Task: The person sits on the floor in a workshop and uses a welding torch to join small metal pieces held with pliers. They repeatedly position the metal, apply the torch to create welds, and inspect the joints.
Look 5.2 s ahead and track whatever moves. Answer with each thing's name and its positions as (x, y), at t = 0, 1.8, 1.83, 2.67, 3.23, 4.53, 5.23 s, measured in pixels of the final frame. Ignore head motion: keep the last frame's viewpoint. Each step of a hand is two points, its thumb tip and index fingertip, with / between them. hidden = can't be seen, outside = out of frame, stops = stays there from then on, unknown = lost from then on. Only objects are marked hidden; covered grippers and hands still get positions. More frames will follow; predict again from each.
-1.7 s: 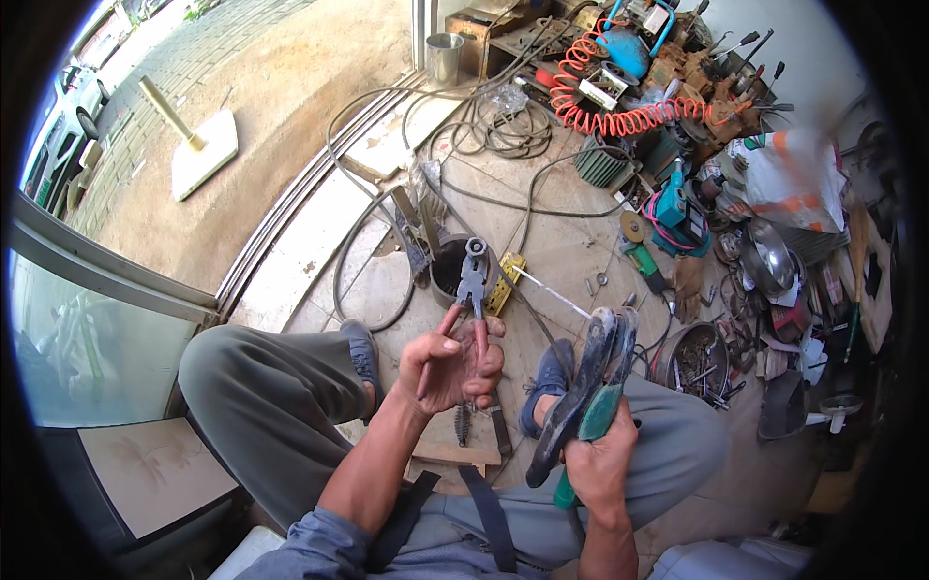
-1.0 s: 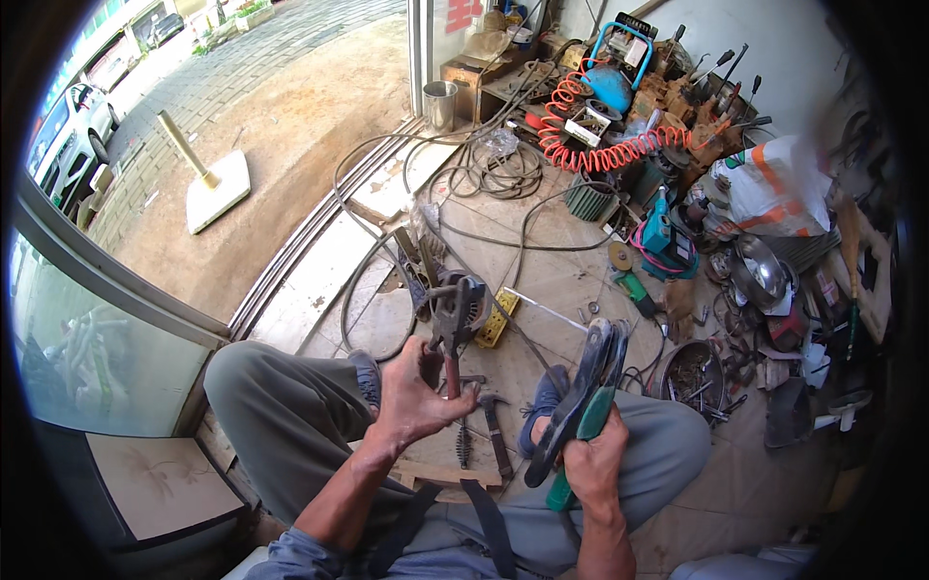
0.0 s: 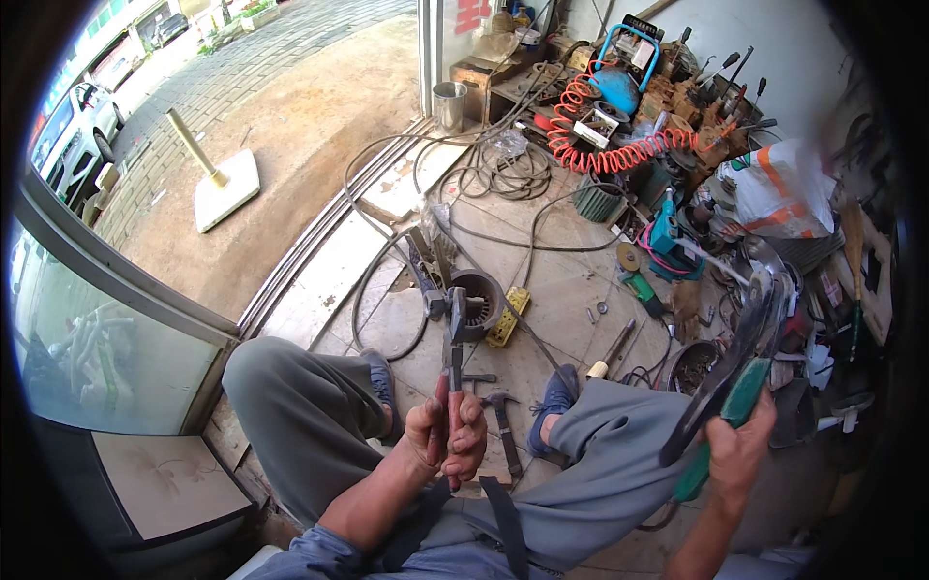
red-handled pliers: (454, 362) (505, 360) (504, 359) (501, 349) (504, 350) (465, 343) (513, 371)
green-handled welding electrode holder: (737, 380) (622, 385) (622, 385) (614, 382) (613, 384) (616, 502) hidden
metal nut and bolt workpiece: (441, 303) (540, 330) (540, 329) (529, 320) (530, 320) (483, 309) (527, 339)
left hand: (425, 397)/(464, 417) (496, 399)/(486, 375) (497, 399)/(487, 376) (496, 402)/(490, 389) (498, 402)/(490, 389) (466, 387)/(464, 377) (510, 428)/(526, 410)
right hand: (716, 415)/(730, 381) (603, 405)/(611, 391) (602, 405)/(609, 391) (595, 406)/(600, 387) (594, 407)/(598, 386) (602, 518)/(615, 515) (718, 437)/(722, 432)

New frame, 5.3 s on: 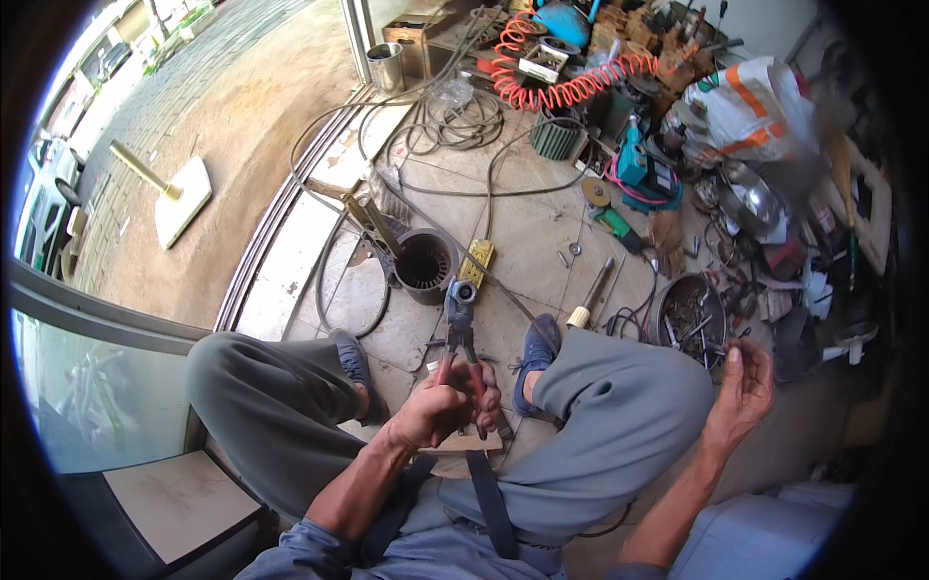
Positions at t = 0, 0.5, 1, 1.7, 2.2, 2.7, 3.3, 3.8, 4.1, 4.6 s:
red-handled pliers: (460, 332) (422, 352) (463, 362) (476, 331) (465, 334) (467, 337) (462, 333) (469, 329) (421, 305) (251, 290)
metal nut and bolt workpiece: (464, 291) (416, 300) (479, 317) (470, 290) (426, 312) (422, 333) (417, 327) (429, 315) (383, 264) hidden
left hand: (461, 402)/(491, 380) (398, 397)/(446, 415) (434, 396)/(485, 394) (478, 389)/(479, 388) (530, 403)/(535, 387) (548, 363)/(547, 342) (538, 359)/(527, 346) (528, 372)/(516, 352) (449, 359)/(442, 335) (317, 341)/(309, 309)
right hand: (736, 351)/(741, 343) (440, 395)/(416, 380) (459, 387)/(431, 383) (453, 355)/(452, 355) (462, 360)/(486, 350) (475, 356)/(490, 335) (471, 355)/(471, 330) (472, 347)/(485, 335) (446, 312)/(449, 329) (457, 419)/(457, 416)

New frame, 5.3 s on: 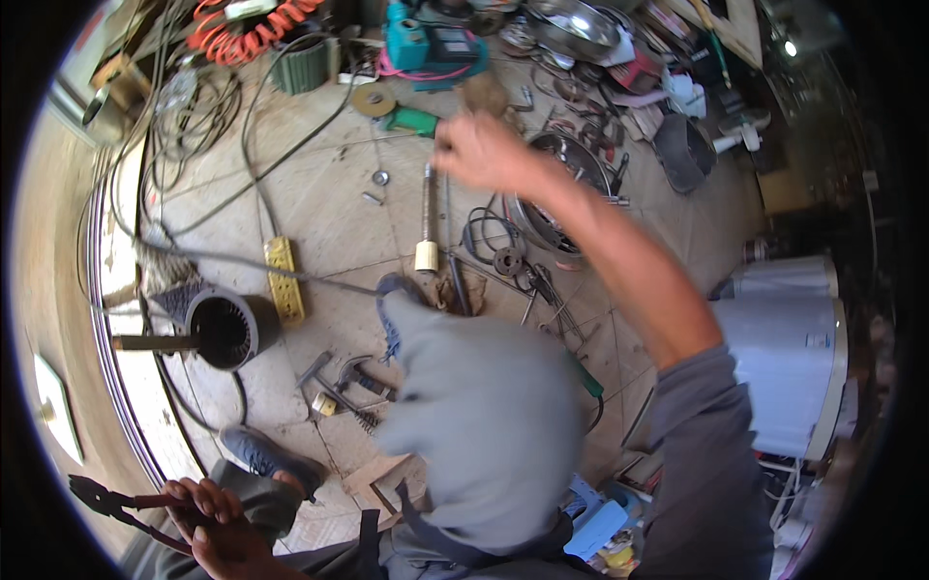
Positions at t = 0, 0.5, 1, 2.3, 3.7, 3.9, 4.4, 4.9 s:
red-handled pliers: (123, 506) (110, 499) (124, 501) (273, 457) (289, 459) (288, 462) (282, 456) (280, 460)
left hand: (196, 533)/(176, 487) (190, 538)/(176, 487) (199, 522)/(194, 504) (338, 519)/(318, 491) (345, 515)/(313, 478) (344, 517)/(309, 478) (338, 518)/(301, 479) (339, 521)/(322, 486)
right hand: (443, 167)/(456, 158) (482, 406)/(485, 407) (491, 344)/(496, 346) (242, 495)/(196, 473) (243, 492)/(221, 483) (247, 491)/(228, 478) (231, 461)/(214, 418) (247, 443)/(235, 418)

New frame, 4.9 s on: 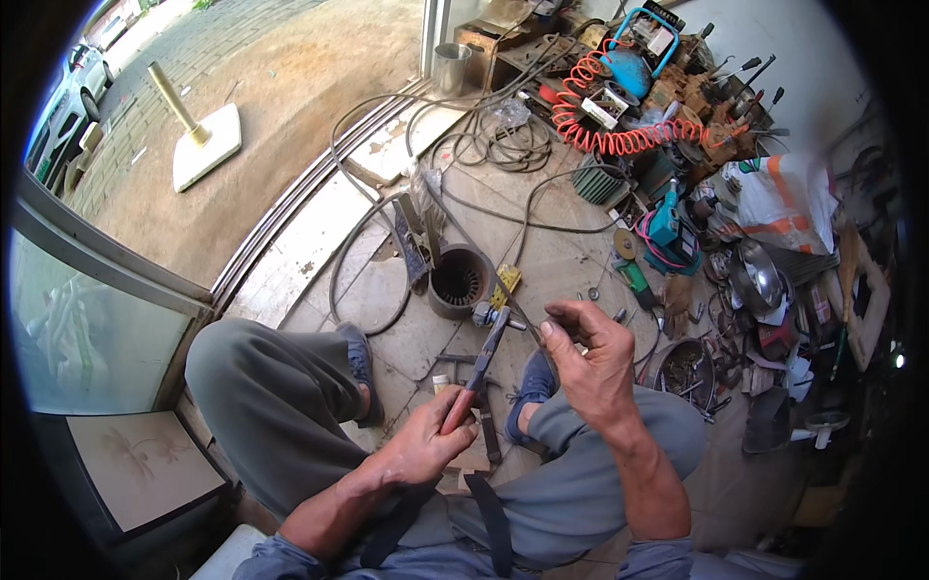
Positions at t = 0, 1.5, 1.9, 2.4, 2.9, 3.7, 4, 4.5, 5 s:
red-handled pliers: (480, 365) (462, 355) (470, 362) (473, 354) (487, 356) (459, 347) (460, 345) (458, 342) (458, 335)
metal nut and bolt workpiece: (486, 315) (463, 306) (476, 316) (482, 310) (495, 311) (460, 314) (461, 315) (458, 313) (457, 306)
left hand: (477, 430)/(475, 406) (470, 414)/(481, 377) (464, 440)/(501, 405) (463, 432)/(501, 399) (476, 419)/(498, 387) (460, 382)/(455, 372) (459, 379)/(456, 368) (460, 377)/(455, 367) (458, 370)/(457, 363)
right hand: (546, 328)/(550, 313) (555, 335)/(558, 322) (567, 330)/(570, 319) (567, 334)/(570, 323) (569, 335)/(572, 323) (569, 332)/(571, 322) (565, 334)/(568, 322) stops

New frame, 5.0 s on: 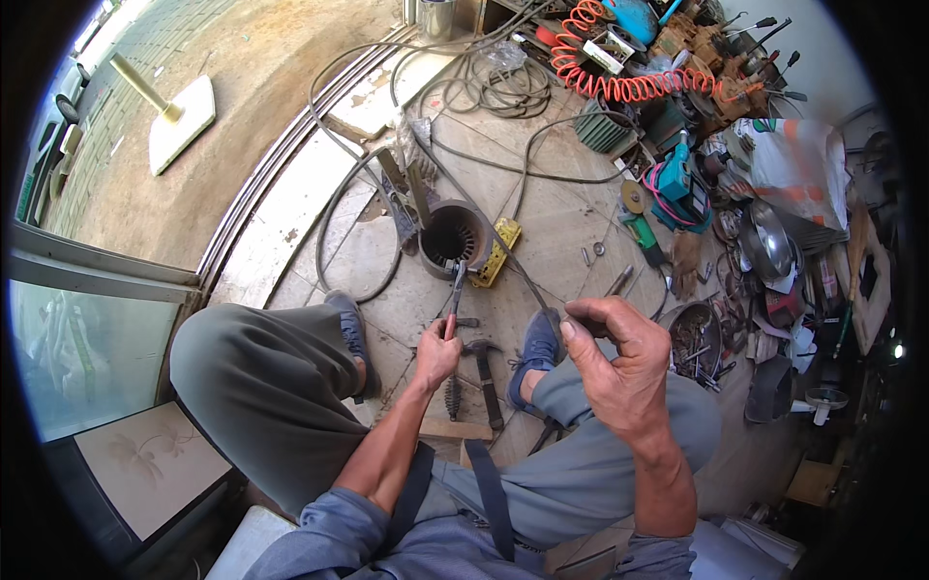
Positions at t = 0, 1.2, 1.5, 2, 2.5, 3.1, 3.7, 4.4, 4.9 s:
red-handled pliers: (454, 299) (457, 302) (447, 305) (414, 287) (440, 297) (464, 292) (485, 326) (473, 292) (462, 302)
green-handled welding electrode holder: hidden hidden hidden (598, 468) hidden hidden hidden (833, 407) (721, 393)
metal nut and bolt workpiece: (453, 267) (456, 267) (449, 270) (424, 256) (439, 266) (459, 257) (481, 337) (469, 259) (460, 269)
left hand: (456, 337)/(455, 328) (456, 337)/(456, 331) (448, 334)/(452, 328) (427, 313)/(435, 316) (443, 338)/(446, 328) (464, 335)/(469, 318) (479, 315)/(488, 299) (476, 334)/(473, 321) (462, 333)/(460, 329)
right hand: (569, 326)/(575, 309) (580, 327)/(584, 310) (786, 406)/(779, 395) (548, 507)/(549, 510) (602, 481)/(620, 478) (612, 476)/(624, 475) (610, 476)/(615, 482) (816, 412)/(823, 401) (665, 381)/(670, 377)

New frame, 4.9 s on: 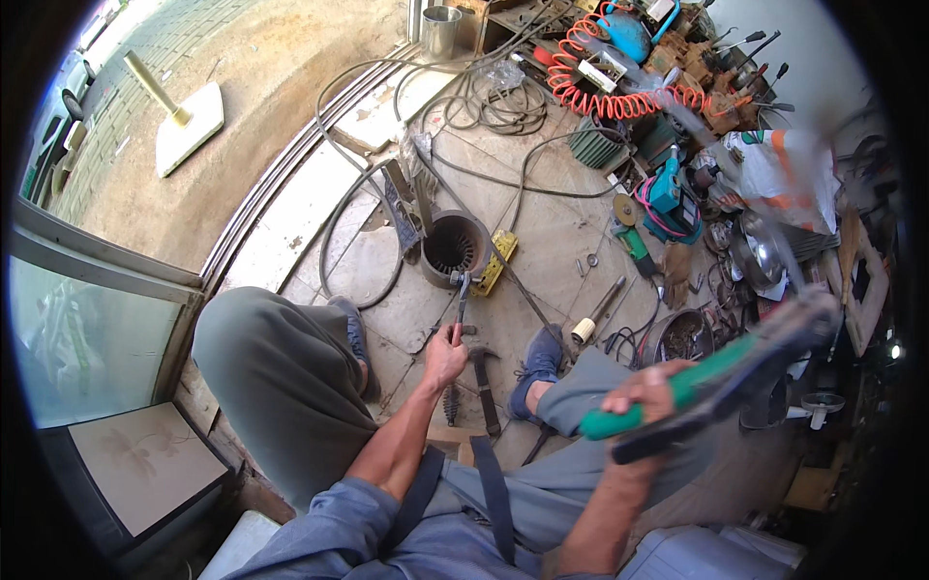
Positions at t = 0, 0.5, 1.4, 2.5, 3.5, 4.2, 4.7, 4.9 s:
green-handled welding electrode holder: (711, 380) (569, 410) (548, 404) (531, 407) (529, 396) (527, 394) (539, 393) (546, 393)
metal nut and bolt workpiece: (459, 277) (456, 276) (456, 271) (455, 270) (464, 267) (471, 271) (473, 273) (472, 261)
left hand: (460, 339)/(458, 335) (460, 336)/(457, 331) (459, 338)/(457, 333) (457, 334)/(457, 333) (450, 318)/(434, 322) (461, 318)/(445, 320) (462, 331)/(450, 330) (457, 327)/(453, 320)
right hand: (656, 369)/(661, 366) (525, 417)/(539, 408) (522, 427)/(534, 416) (506, 433)/(518, 420) (506, 422)/(521, 413) (502, 421)/(518, 410) (508, 416)/(520, 404) (514, 410)/(526, 401)

